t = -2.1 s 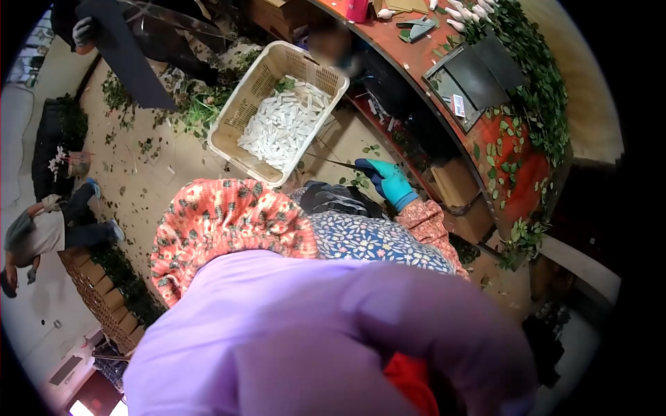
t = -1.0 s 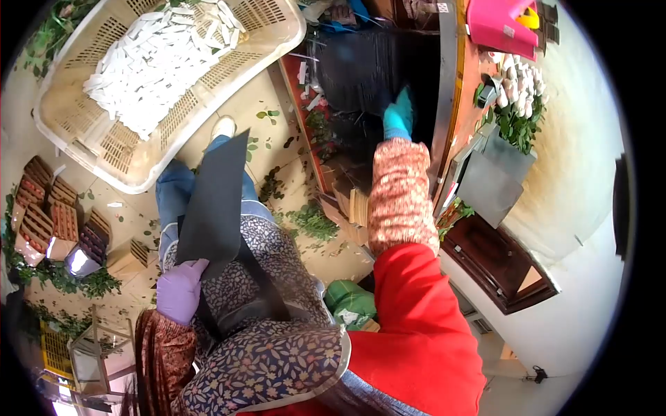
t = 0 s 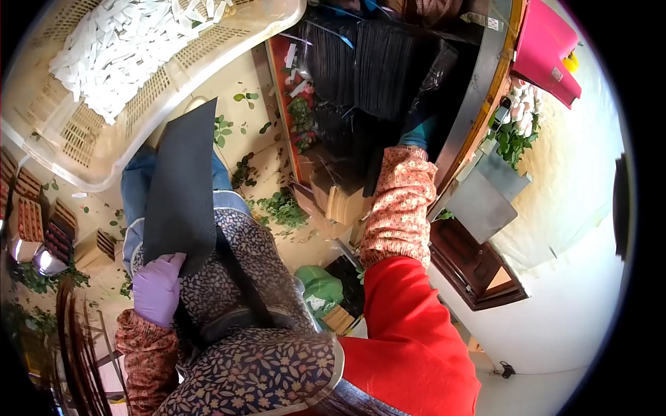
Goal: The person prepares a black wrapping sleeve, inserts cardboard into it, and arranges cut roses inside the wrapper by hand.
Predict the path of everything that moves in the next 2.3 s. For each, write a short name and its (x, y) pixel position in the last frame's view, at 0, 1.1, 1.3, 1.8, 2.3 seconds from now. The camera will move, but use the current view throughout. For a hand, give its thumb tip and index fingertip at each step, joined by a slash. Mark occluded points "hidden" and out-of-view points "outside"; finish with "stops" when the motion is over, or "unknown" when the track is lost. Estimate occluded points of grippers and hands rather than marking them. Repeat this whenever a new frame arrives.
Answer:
plain black sheet: (183, 189) (197, 284) (295, 258) (376, 303) (347, 193)
right hand: (417, 100)/(422, 95) (339, 244)/(300, 208) (391, 237)/(367, 213) (422, 285)/(417, 247) (385, 198)/(384, 182)

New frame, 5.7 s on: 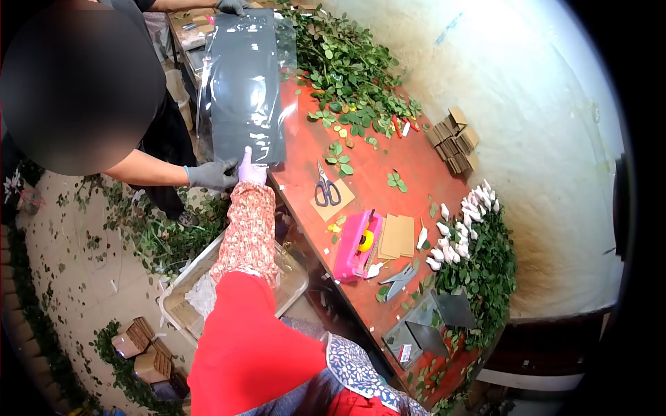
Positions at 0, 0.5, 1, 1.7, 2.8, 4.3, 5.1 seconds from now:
black wrapping sleeve with clear film: (246, 88) (259, 100) outside hidden outside outside outside
left hand: (245, 148)/(251, 144) (266, 162)/(271, 161) (209, 322)/(205, 303) outside outside outside (367, 414)/(380, 413)

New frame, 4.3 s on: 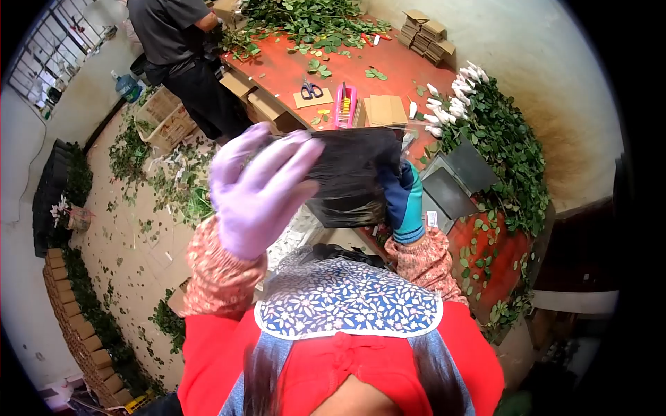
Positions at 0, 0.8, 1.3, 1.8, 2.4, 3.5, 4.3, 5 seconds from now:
black wrapping sleeve with clear film: (349, 175) (351, 186) (348, 184) (338, 147) (346, 148) (349, 150) (329, 137) (326, 141)
left hand: (302, 178)/(301, 136) (304, 146)/(312, 137) (295, 125)/(303, 119) (292, 85)/(299, 80) (260, 124)/(289, 90) (290, 102)/(292, 89) (282, 83)/(285, 79) (265, 77)/(267, 71)
right hand: (383, 170)/(384, 158) (390, 177)/(390, 164) (410, 171)/(399, 162) (419, 147)/(402, 119) (394, 143)/(388, 128) (415, 142)/(406, 125) (447, 126)/(437, 115) (392, 183)/(411, 145)

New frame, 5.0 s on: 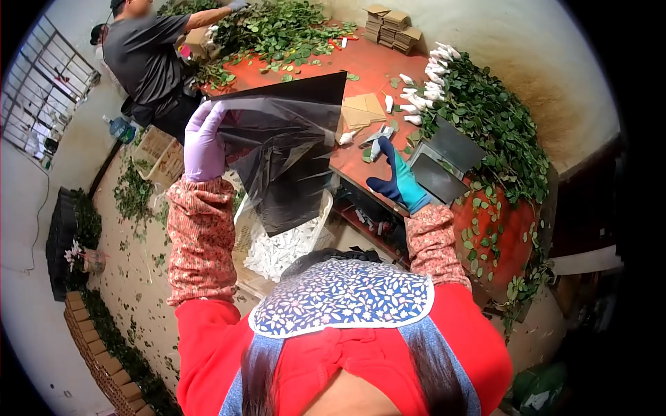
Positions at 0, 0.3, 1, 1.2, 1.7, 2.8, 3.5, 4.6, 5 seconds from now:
black wrapping sleeve with clear film: (286, 151) (299, 151) (297, 161) (286, 162) (286, 152) (286, 177) (280, 173) (296, 198) (303, 211)
left hand: (220, 106)/(221, 100) (220, 107)/(220, 103) (222, 104)/(230, 102) (230, 108)/(237, 103) (263, 118)/(265, 111) (180, 230)/(198, 210) (194, 224)/(180, 204) (239, 196)/(250, 172) (243, 198)/(252, 173)
right hand: (369, 179)/(382, 137) (363, 152)/(370, 116) (362, 148)/(352, 131) (377, 153)/(369, 142) (337, 137)/(340, 88) (446, 50)/(431, 39) (442, 89)/(426, 85) (277, 156)/(252, 120) (284, 140)/(271, 138)

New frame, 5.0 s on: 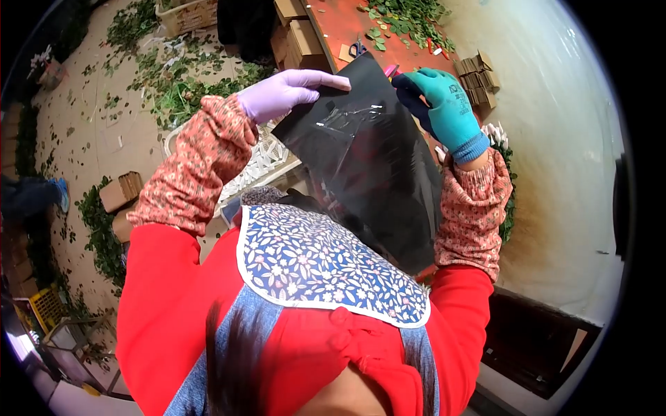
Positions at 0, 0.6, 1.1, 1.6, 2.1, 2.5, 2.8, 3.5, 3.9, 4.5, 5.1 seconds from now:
black wrapping sleeve with clear film: (369, 166) (373, 176) (366, 169) (378, 168) (375, 174) (373, 171) (371, 171) (376, 176) (377, 180) (377, 184) (373, 185)
left hand: (317, 102)/(346, 89) (326, 103)/(362, 95) (331, 104)/(366, 97) (344, 102)/(388, 91) (346, 99)/(382, 86) (349, 116)/(385, 87) (343, 123)/(368, 104) (353, 126)/(367, 118) (356, 132)/(372, 125) (366, 129)/(372, 128) (368, 135)/(370, 139)
right hand: (408, 95)/(401, 82) (399, 137)/(395, 125) (386, 145)/(380, 121) (384, 138)/(383, 131) (361, 131)/(371, 128) (366, 140)/(365, 128) (366, 143)/(364, 139) (368, 133)/(369, 137) (371, 137)/(372, 139) (368, 138)/(368, 140) (368, 152)/(370, 146)

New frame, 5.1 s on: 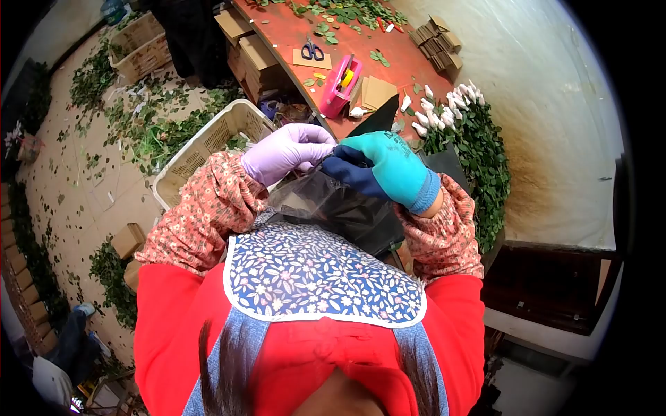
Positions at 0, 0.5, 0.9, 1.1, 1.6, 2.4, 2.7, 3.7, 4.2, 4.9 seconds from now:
black wrapping sleeve with clear film: (349, 196) (356, 183) (366, 148) (361, 135) (295, 82) (276, 182) (282, 182) (291, 153) (317, 126) (346, 130)
left hand: (332, 147)/(336, 149) (311, 124)/(340, 120) (306, 106)/(327, 66) (287, 86)/(313, 53) (232, 16)/outside (234, 169)/(264, 154) (249, 166)/(278, 154) (264, 133)/(288, 116) (309, 94)/(322, 69) (312, 127)/(315, 69)
right hand: (334, 167)/(336, 159) (338, 134)/(341, 131) (340, 63)/(342, 65) (340, 54)/(344, 53) (338, 9)/(328, 10) (301, 147)/(310, 118) (304, 137)/(304, 131) (329, 131)/(330, 96) (336, 95)/(334, 93) (403, 115)/(397, 109)

